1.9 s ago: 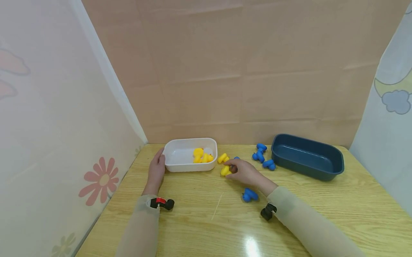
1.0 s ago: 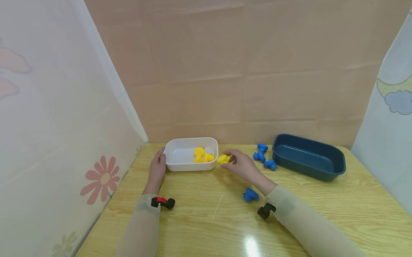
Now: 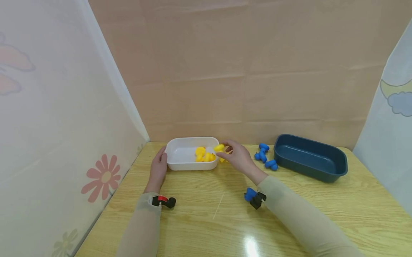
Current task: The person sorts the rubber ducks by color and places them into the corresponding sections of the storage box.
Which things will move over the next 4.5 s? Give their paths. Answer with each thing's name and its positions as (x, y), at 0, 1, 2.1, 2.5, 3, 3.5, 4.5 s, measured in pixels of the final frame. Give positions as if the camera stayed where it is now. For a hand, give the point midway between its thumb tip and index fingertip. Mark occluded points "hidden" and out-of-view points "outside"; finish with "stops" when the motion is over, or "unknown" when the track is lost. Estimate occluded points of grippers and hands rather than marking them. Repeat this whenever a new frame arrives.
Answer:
yellow rubber duck: (220, 148) (214, 149) (208, 147) stops
yellow rubber duck: (223, 158) (223, 158) (223, 158) (223, 158) (226, 157) (226, 158) (224, 147)
right hand: (221, 149) (215, 146) (230, 150) (228, 154) (229, 157) (231, 160) (230, 148)

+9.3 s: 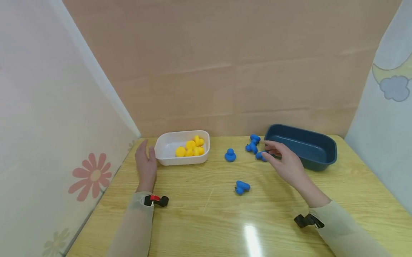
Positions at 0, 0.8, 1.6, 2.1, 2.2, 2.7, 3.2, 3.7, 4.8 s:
blue rubber duck: (242, 187) (242, 187) (242, 187) (242, 187) (242, 187) (242, 187) (242, 187) (242, 188) (250, 164)
left hand: (150, 144) (168, 141) (213, 150) (241, 168) (243, 171) (250, 182) (249, 188) (248, 190) (255, 167)
right hand: (268, 149) (301, 150) (329, 148) (337, 149) (338, 150) (338, 151) (335, 151) (335, 151) (337, 148)

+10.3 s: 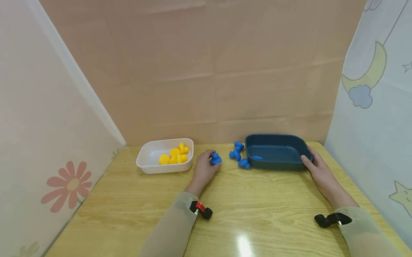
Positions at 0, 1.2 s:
blue rubber duck: (216, 158) (251, 148)
left hand: (221, 158) (257, 147)

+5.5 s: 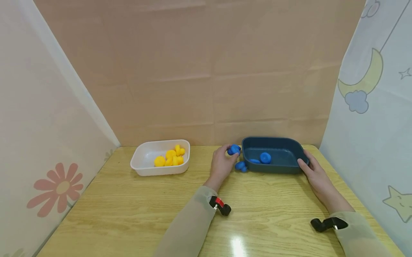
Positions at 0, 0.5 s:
blue rubber duck: (233, 150) (247, 147)
left hand: (239, 150) (252, 147)

